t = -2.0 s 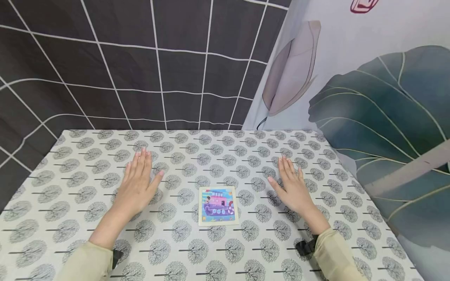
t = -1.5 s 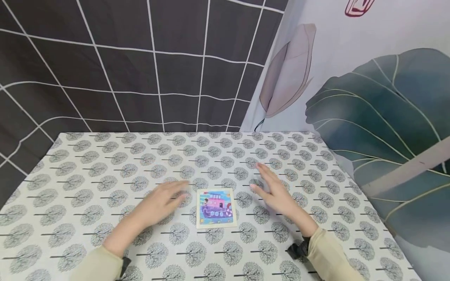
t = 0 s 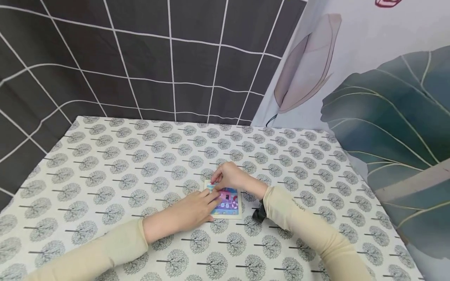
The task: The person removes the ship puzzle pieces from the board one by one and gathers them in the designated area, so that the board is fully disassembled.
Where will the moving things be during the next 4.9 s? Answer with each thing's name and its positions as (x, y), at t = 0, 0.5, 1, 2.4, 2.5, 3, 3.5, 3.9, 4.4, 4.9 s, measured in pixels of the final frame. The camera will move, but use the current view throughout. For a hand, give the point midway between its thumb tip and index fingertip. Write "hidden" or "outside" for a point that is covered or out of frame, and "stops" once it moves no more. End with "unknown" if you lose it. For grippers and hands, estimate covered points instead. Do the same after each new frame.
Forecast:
turquoise corner puzzle piece: (212, 187) (211, 187) (211, 187) (211, 186) (211, 186) (212, 188) (220, 184) (233, 186) (244, 187) (247, 188)
right hand: (214, 188) (213, 188) (214, 188) (213, 188) (213, 188) (214, 184) (224, 182) (236, 185) (248, 186) (251, 186)

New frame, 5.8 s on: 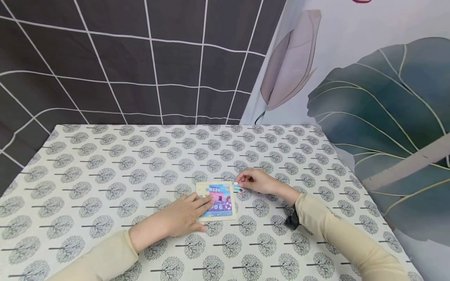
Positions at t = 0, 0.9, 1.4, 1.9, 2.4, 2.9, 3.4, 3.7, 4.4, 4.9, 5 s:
left hand: (214, 216) (214, 215) (213, 215) (213, 215) (214, 215) (211, 211) (222, 208) (222, 208) (218, 212) stops
right hand: (241, 185) (240, 179) (223, 182) (212, 188) (212, 191) (212, 192) (213, 191) (213, 189) (214, 190) (219, 185) (220, 184)

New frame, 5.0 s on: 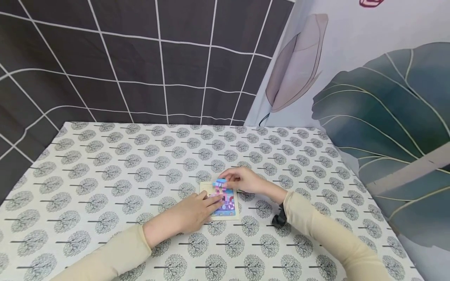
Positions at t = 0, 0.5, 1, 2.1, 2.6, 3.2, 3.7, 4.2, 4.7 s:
blue ship-cabin puzzle piece: (220, 183) (230, 185) (242, 187) (254, 189) (257, 188) stops
right hand: (224, 184) (234, 184) (247, 187) (259, 188) (262, 187) (261, 186) (262, 186) (261, 186) (263, 183)

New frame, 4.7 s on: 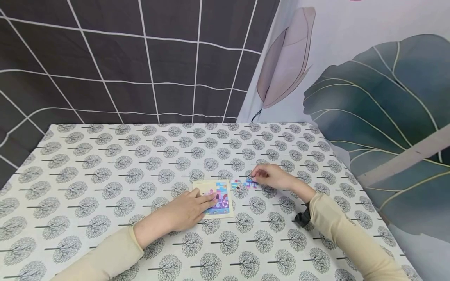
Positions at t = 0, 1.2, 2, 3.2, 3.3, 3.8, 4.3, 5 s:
left hand: (215, 208) (215, 208) (214, 208) (215, 209) (215, 208) (211, 215) (208, 223) (207, 221)
right hand: (256, 180) (230, 180) (221, 193) (221, 188) (222, 189) (221, 190) (222, 189) (223, 183)

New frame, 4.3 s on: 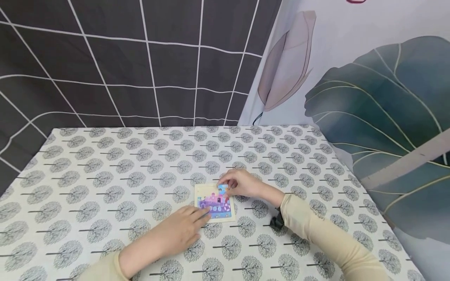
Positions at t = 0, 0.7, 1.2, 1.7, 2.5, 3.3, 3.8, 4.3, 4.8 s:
sky-blue corner puzzle piece: (222, 190) (224, 186) (235, 186) (248, 186) (261, 188) (266, 187) stops
right hand: (223, 192) (225, 186) (236, 185) (249, 185) (262, 187) (268, 185) stops

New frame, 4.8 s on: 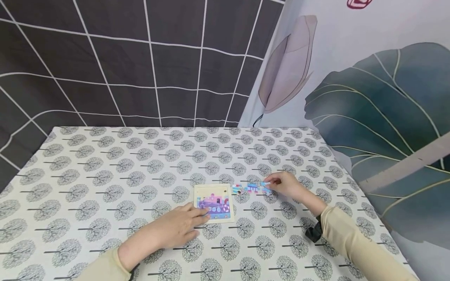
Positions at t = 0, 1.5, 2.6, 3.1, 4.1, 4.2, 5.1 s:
right hand: (269, 186) (260, 181) (222, 191) (208, 197) (203, 202) stops

